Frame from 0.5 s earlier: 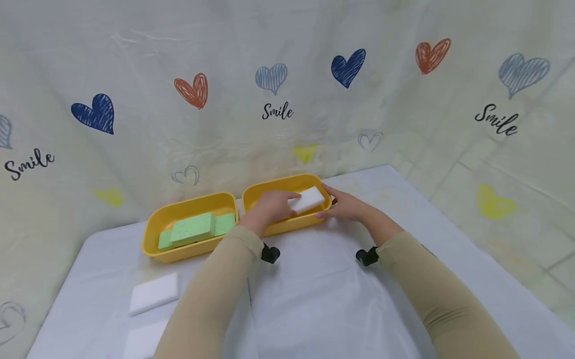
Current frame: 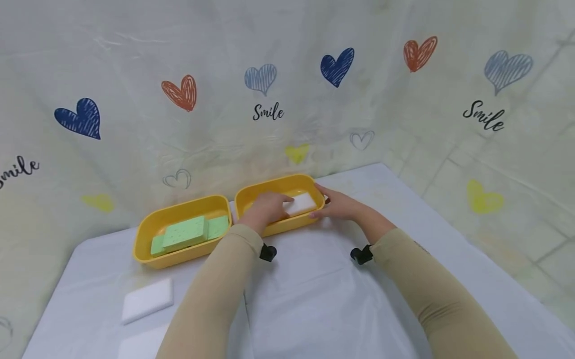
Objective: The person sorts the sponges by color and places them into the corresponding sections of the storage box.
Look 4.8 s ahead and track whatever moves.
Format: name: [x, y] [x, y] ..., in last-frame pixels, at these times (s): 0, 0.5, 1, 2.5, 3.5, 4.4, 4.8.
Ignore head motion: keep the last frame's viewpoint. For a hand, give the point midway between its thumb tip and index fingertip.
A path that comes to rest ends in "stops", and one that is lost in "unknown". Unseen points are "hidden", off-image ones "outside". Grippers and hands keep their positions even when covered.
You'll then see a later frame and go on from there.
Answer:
white rectangular sponge: [147, 300] [147, 300] [147, 300] [147, 300] [142, 295] [140, 286] [148, 268]
left hand: [300, 208] [299, 205] [291, 206] [153, 282] [140, 303] [137, 295] [145, 279]

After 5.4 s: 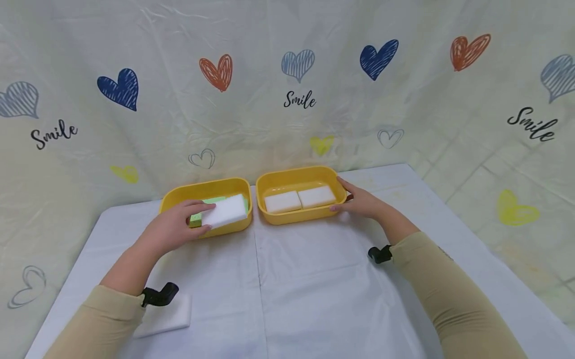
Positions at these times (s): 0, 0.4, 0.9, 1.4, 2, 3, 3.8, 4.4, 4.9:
white rectangular sponge: [225, 211] [256, 194] [281, 189] [284, 193] stops
white rectangular sponge: [165, 316] [165, 316] [165, 316] [165, 316] [165, 316] [165, 316] [165, 316] [165, 313] [167, 301]
left hand: [220, 219] [253, 201] [278, 194] [280, 197] [280, 191] [231, 232] [185, 303] [180, 317] [180, 302]

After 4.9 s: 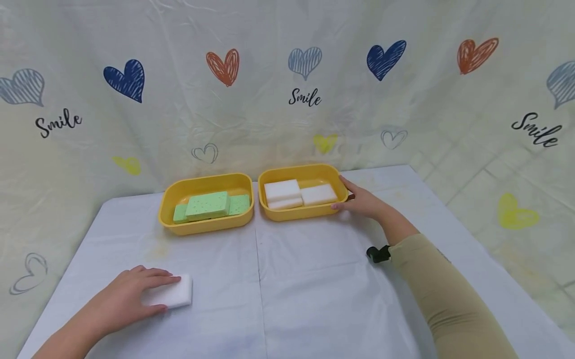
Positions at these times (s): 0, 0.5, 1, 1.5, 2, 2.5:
white rectangular sponge: [170, 293] [199, 254] [257, 210] [296, 188] [327, 177] [325, 182]
left hand: [180, 296] [209, 257] [266, 215] [308, 191] [333, 180] [333, 183]

